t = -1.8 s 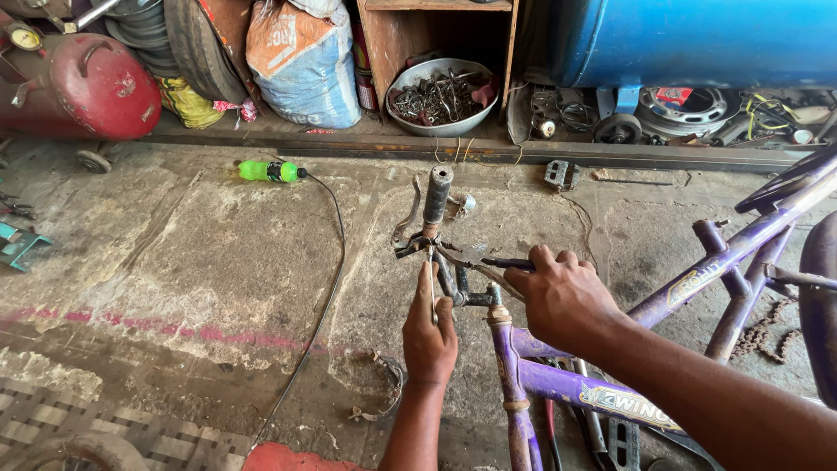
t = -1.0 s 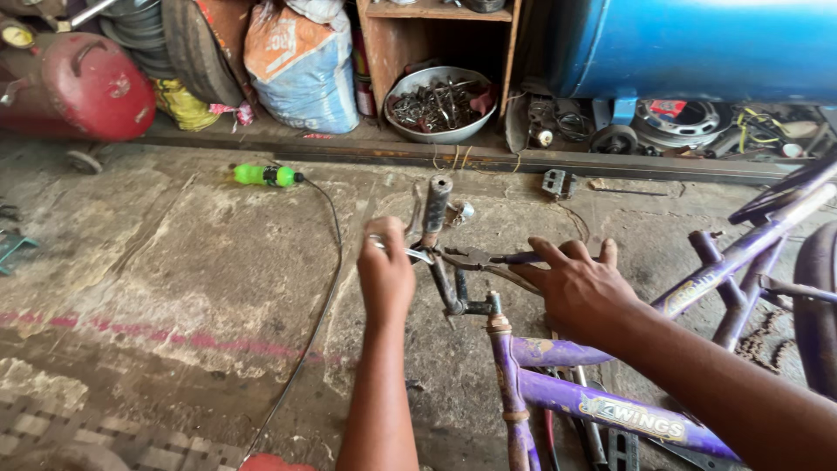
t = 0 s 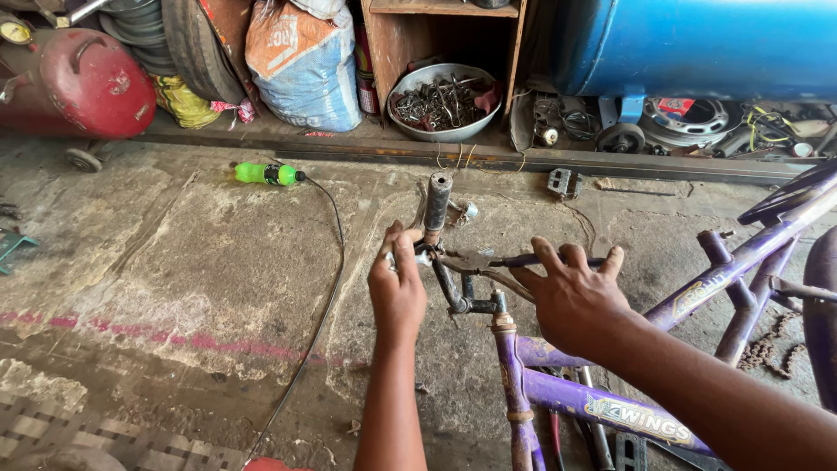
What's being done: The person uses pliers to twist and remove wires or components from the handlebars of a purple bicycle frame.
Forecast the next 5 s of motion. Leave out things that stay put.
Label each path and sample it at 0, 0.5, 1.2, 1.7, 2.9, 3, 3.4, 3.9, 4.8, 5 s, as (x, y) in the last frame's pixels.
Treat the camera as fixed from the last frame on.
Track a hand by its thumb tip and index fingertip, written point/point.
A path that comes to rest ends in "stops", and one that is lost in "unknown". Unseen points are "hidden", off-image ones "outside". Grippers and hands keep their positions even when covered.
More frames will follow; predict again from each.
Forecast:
small silver wrench: (417, 258) (415, 275) (430, 315) (433, 300) (426, 317) (425, 318) (392, 299) (412, 281) (419, 281) (418, 272)
pliers with dark handle: (493, 268) (488, 267) (494, 263) (484, 262) (468, 286) (468, 292) stops
purple bicycle frame with handlebar: (575, 353) (573, 352) (582, 349) (570, 353) (569, 370) stops
left hand: (404, 245)/(418, 244) (392, 253)/(415, 243) (390, 287)/(412, 289) (393, 260)/(402, 249) (379, 271)/(402, 276) (382, 279)/(399, 288) (363, 296)/(377, 301) (410, 308)/(405, 291) (424, 303)/(416, 279) (418, 299)/(413, 280)
right hand: (556, 299)/(514, 269) (558, 296)/(519, 274) (557, 285)/(525, 269) (521, 294)/(509, 260) (515, 347)/(496, 298) (510, 353)/(496, 300) (509, 349)/(492, 304) (511, 337)/(496, 309) (502, 341)/(489, 313) (502, 342)/(486, 312)

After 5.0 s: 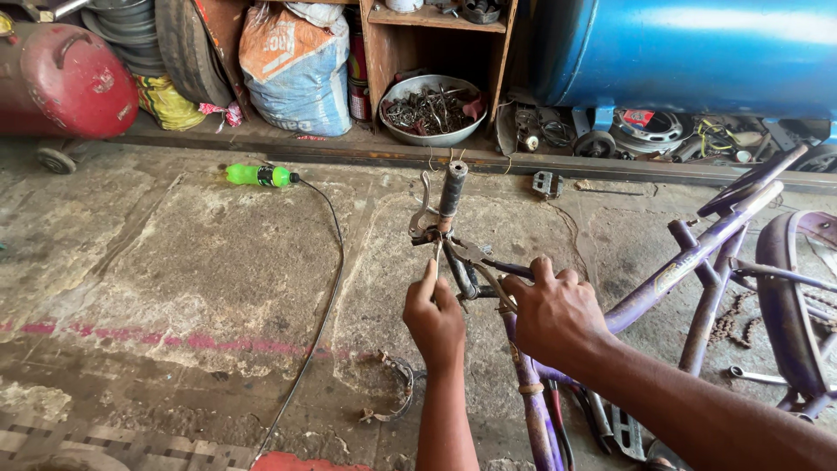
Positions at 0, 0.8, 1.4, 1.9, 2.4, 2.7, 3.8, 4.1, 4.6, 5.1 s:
small silver wrench: (437, 255) (433, 249) (409, 229) (412, 213) (406, 212) (411, 220) (418, 223) (424, 218) (402, 203) (438, 257)
pliers with dark handle: (489, 270) (488, 265) (489, 257) (487, 257) (504, 241) (485, 264) stops
left hand: (437, 279)/(431, 263) (432, 257)/(439, 252) (408, 212)/(408, 231) (425, 208)/(424, 235) (419, 213)/(418, 227) (428, 219)/(426, 239) (432, 225)/(433, 238) (438, 226)/(439, 233) (419, 207)/(419, 230) (437, 257)/(439, 250)
right hand: (527, 307)/(507, 284) (523, 305)/(508, 288) (540, 300)/(512, 267) (524, 305)/(512, 266) (550, 288)/(528, 258) (525, 308)/(510, 274) (530, 302)/(509, 269) (526, 302)/(509, 271) (526, 297)/(504, 271) (518, 309)/(502, 265)

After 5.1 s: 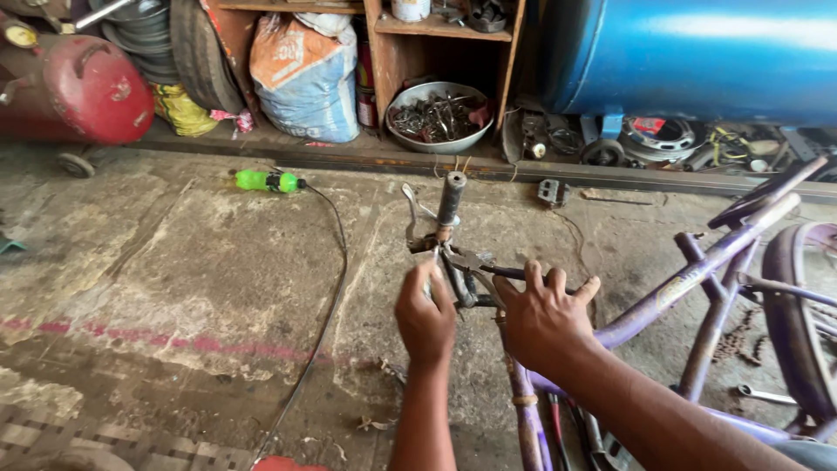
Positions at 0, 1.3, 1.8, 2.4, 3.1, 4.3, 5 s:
small silver wrench: (433, 266) (434, 267) (420, 254) (404, 239) (398, 252) (439, 224) (445, 241)
pliers with dark handle: (483, 271) (482, 269) (480, 273) (482, 268) (480, 270) (525, 261) (530, 258)
purple bicycle frame with handlebar: (582, 347) (578, 345) (580, 345) (579, 346) (581, 346) (614, 340) (629, 335)
left hand: (431, 266)/(434, 259) (434, 266)/(433, 255) (423, 226)/(422, 232) (417, 226)/(420, 237) (383, 241)/(399, 249) (451, 222)/(452, 223) (463, 236)/(464, 232)
right hand: (511, 319)/(497, 274) (516, 319)/(507, 282) (507, 308)/(508, 291) (518, 313)/(503, 270) (515, 302)/(501, 282) (574, 292)/(535, 265) (586, 287)/(537, 265)

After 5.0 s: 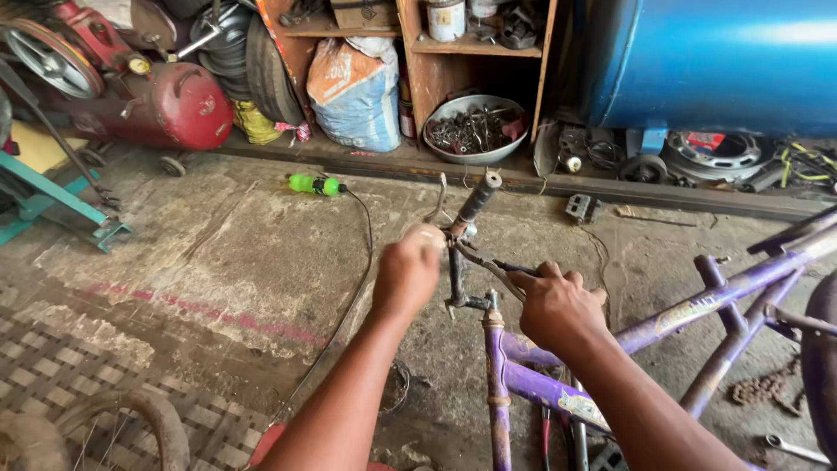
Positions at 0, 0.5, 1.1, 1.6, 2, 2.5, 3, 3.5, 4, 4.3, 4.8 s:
small silver wrench: (424, 248) (426, 259) (434, 255) (438, 254) (438, 255) (435, 260) (435, 259) (432, 262) (433, 262) (432, 263) (419, 230)
pliers with dark handle: (497, 270) (490, 267) (487, 268) (484, 271) (485, 271) (480, 270) stops
purple bicycle frame with handlebar: (581, 353) (561, 341) (558, 343) (558, 345) (557, 343) (553, 345) (551, 345) (549, 345) (548, 346) stops
left hand: (434, 244)/(438, 241) (421, 267)/(417, 266) (425, 269)/(431, 256) (445, 262)/(445, 244) (434, 272)/(437, 246) (430, 277)/(433, 251) (427, 278)/(431, 259) (426, 280)/(428, 259) (425, 281)/(425, 265) (428, 283)/(435, 283) (432, 234)/(439, 229)
right hand: (544, 302)/(506, 277) (535, 309)/(521, 287) (534, 313)/(517, 286) (530, 308)/(513, 290) (517, 314)/(497, 278) (503, 307)/(492, 277) (491, 307)/(489, 279) (492, 302)/(492, 273) (498, 299)/(493, 272) (527, 292)/(502, 283) (519, 294)/(506, 286)

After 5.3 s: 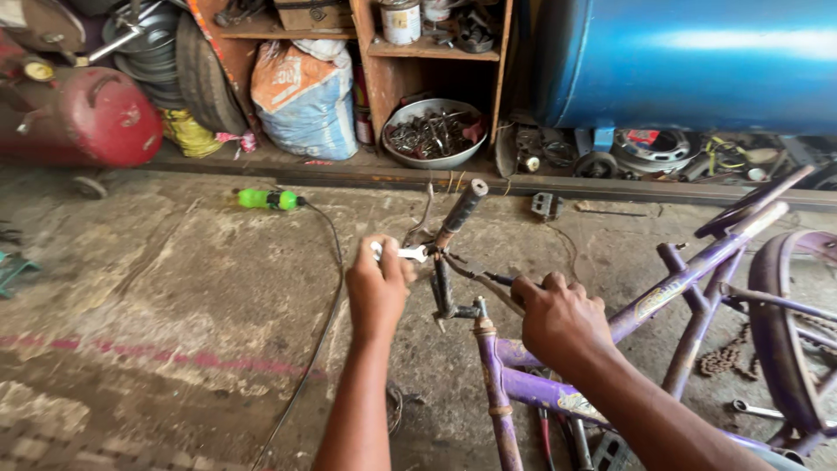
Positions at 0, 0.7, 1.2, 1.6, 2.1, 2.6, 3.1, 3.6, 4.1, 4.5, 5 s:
small silver wrench: (404, 253) (433, 282) (433, 252) (424, 247) (418, 251) (386, 274) (421, 279) (430, 281) (426, 265) (422, 251) (407, 244)
left hand: (391, 248)/(394, 245) (437, 293)/(434, 287) (422, 194)/(420, 210) (413, 218)/(409, 226) (399, 225)/(394, 226) (373, 281)/(372, 284) (418, 299)/(422, 289) (427, 302)/(431, 293) (445, 248)/(446, 254) (409, 211)/(396, 223) (419, 234)/(413, 244)

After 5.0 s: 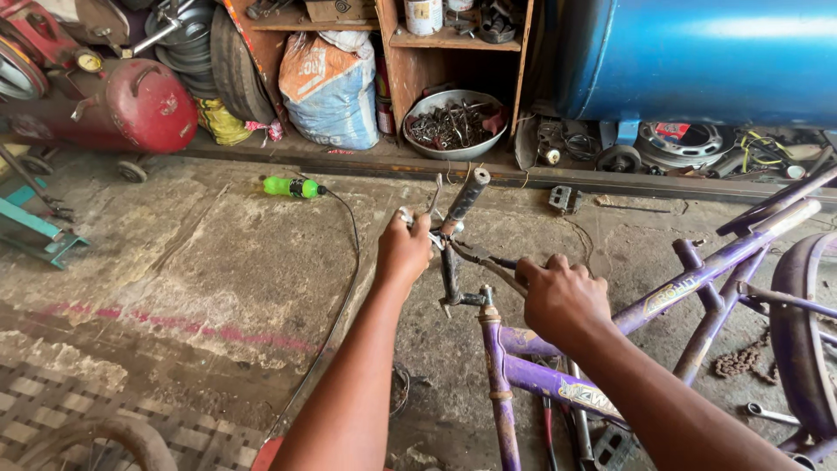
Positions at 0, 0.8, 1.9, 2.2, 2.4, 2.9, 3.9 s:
small silver wrench: (416, 228) (409, 241) (437, 262) (442, 269) (443, 260) (435, 260) (439, 247)
purple bicycle frame with handlebar: (578, 341) (574, 333) (579, 339) (591, 353) (598, 346) (586, 340) (575, 340)
left hand: (427, 218)/(422, 228) (401, 232)/(412, 235) (440, 282)/(437, 268) (447, 287)/(441, 274) (447, 274)/(439, 256) (438, 281)/(434, 246) (445, 256)/(444, 256)
right hand: (547, 290)/(524, 277) (543, 286)/(521, 275) (546, 284)/(524, 278) (541, 281)/(525, 277) (539, 282)/(525, 278) (539, 282)/(523, 276) (518, 281)/(520, 277)

